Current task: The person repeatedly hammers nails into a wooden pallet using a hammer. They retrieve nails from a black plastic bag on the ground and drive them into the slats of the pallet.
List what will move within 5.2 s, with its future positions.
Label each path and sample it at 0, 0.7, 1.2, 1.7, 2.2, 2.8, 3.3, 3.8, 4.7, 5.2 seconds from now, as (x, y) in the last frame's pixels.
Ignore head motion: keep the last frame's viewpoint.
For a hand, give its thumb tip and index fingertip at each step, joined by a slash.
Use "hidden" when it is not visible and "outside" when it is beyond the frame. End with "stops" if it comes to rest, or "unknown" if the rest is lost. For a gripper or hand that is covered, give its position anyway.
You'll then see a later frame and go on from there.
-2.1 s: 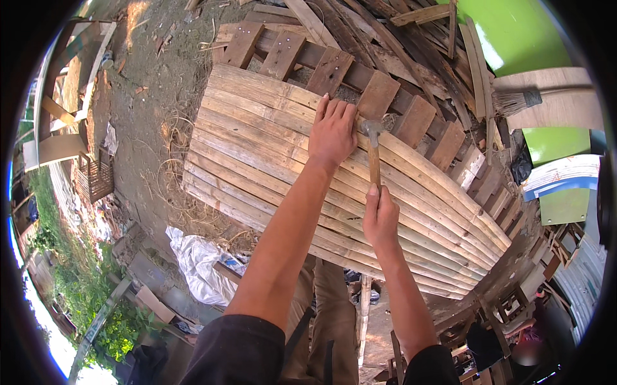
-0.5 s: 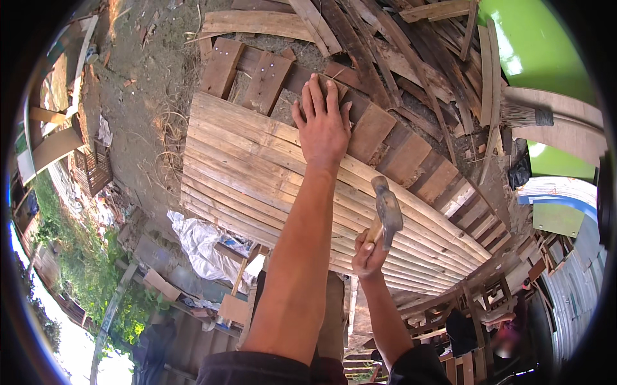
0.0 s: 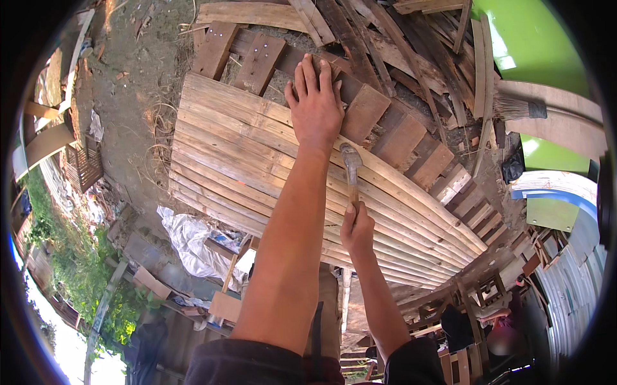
claw hammer with wooden handle: (353, 189) (362, 183) (353, 170) (353, 168) (367, 179) (366, 224) (364, 240) stops
left hand: (338, 84)/(324, 63) (334, 76)/(326, 56) (305, 98)/(310, 75) (318, 147)/(318, 121) (306, 154)/(308, 130) (314, 207)/(319, 191) (319, 208)/(324, 195) (335, 314)/(341, 311) (329, 284)/(331, 279) (327, 282)/(331, 276)
right hand: (347, 214)/(350, 212) (354, 210)/(351, 213) (344, 195)/(343, 203) (340, 190)/(339, 198) (349, 209)/(343, 208) (352, 244)/(370, 238) (353, 255)/(370, 256) (341, 284)/(344, 284) (326, 235)/(333, 238) (329, 233)/(335, 236)

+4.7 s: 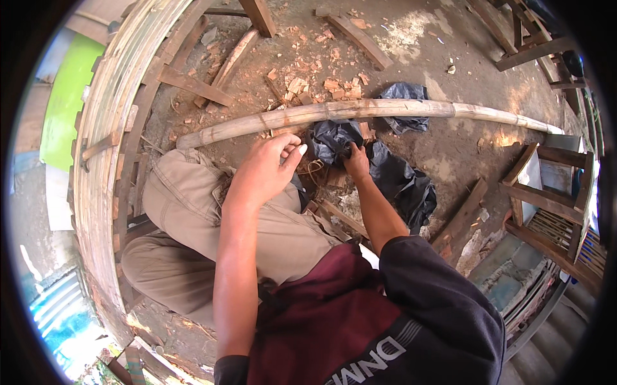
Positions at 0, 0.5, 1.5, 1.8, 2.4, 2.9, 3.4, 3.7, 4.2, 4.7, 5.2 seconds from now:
claw hammer with wooden handle: (100, 147) (100, 147) (100, 147) (100, 147) (100, 147) (100, 147) (100, 147) (100, 147) (101, 146) (102, 143) (71, 147)
small metal nail: hidden hidden hidden hidden hidden hidden (145, 146) (99, 186) (77, 169) (83, 161) (85, 158)
left hand: (302, 151)/(298, 144) (301, 154)/(296, 146) (308, 159)/(302, 147) (310, 160)/(303, 149) (311, 161)/(301, 150) (299, 135)/(295, 120) (144, 168)/(128, 146) (98, 184)/(94, 178) (76, 163)/(78, 164) (81, 154)/(84, 155) (84, 153)/(84, 154)
right hand: (341, 157)/(351, 143) (342, 152)/(350, 141) (355, 148)/(356, 148) (357, 152)/(353, 144) (357, 149)/(356, 145) (341, 125)/(341, 122) (141, 137)/(150, 125) (106, 143)/(106, 123) (116, 145)/(114, 129) (117, 143)/(115, 129) (79, 150)/(89, 145)

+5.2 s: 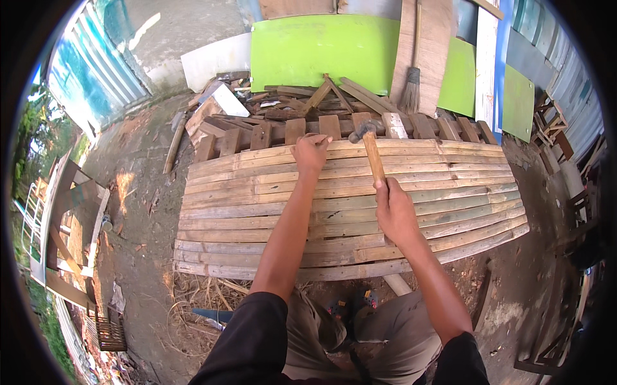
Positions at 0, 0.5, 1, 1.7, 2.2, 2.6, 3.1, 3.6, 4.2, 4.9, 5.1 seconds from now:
claw hammer with wooden handle: (375, 164) (350, 133) (347, 128) (349, 130) (348, 137) (348, 131) (348, 130) (346, 129) (361, 120) (359, 96) (349, 141)
left hand: (331, 138)/(327, 137) (335, 141)/(329, 139) (335, 142)/(332, 140) (336, 143)/(332, 139) (335, 143)/(331, 140) (335, 143)/(332, 140) (336, 143)/(331, 139) (335, 143)/(330, 139) (334, 146)/(331, 138) (334, 156)/(319, 139) (334, 155)/(320, 140)
right hand: (378, 183)/(382, 193) (356, 151)/(363, 159) (354, 145)/(362, 150) (357, 146)/(364, 151) (359, 145)/(366, 152) (358, 149)/(366, 154) (359, 142)/(367, 148) (356, 146)/(364, 152) (359, 137)/(364, 144) (361, 119)/(366, 133) (357, 142)/(366, 154)

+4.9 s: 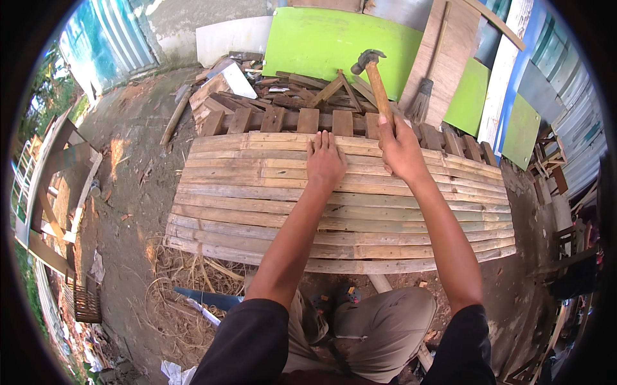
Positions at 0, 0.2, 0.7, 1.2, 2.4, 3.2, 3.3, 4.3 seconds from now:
claw hammer with wooden handle: (381, 98) (363, 139) (370, 118) (394, 96) (389, 176) (387, 222) stops
left hand: (339, 151)/(328, 133) (340, 151)/(328, 134) (339, 151)/(327, 133) (339, 151)/(328, 133) (318, 156)/(319, 148) (428, 377)/(430, 369) (423, 377)/(425, 369) (401, 359)/(402, 350)
right hand: (378, 120)/(379, 134) (369, 141)/(374, 154) (378, 134)/(378, 150) (391, 126)/(382, 143) (390, 202)/(399, 196) (410, 363)/(411, 362) (403, 366)/(403, 365) (385, 351)/(386, 351)

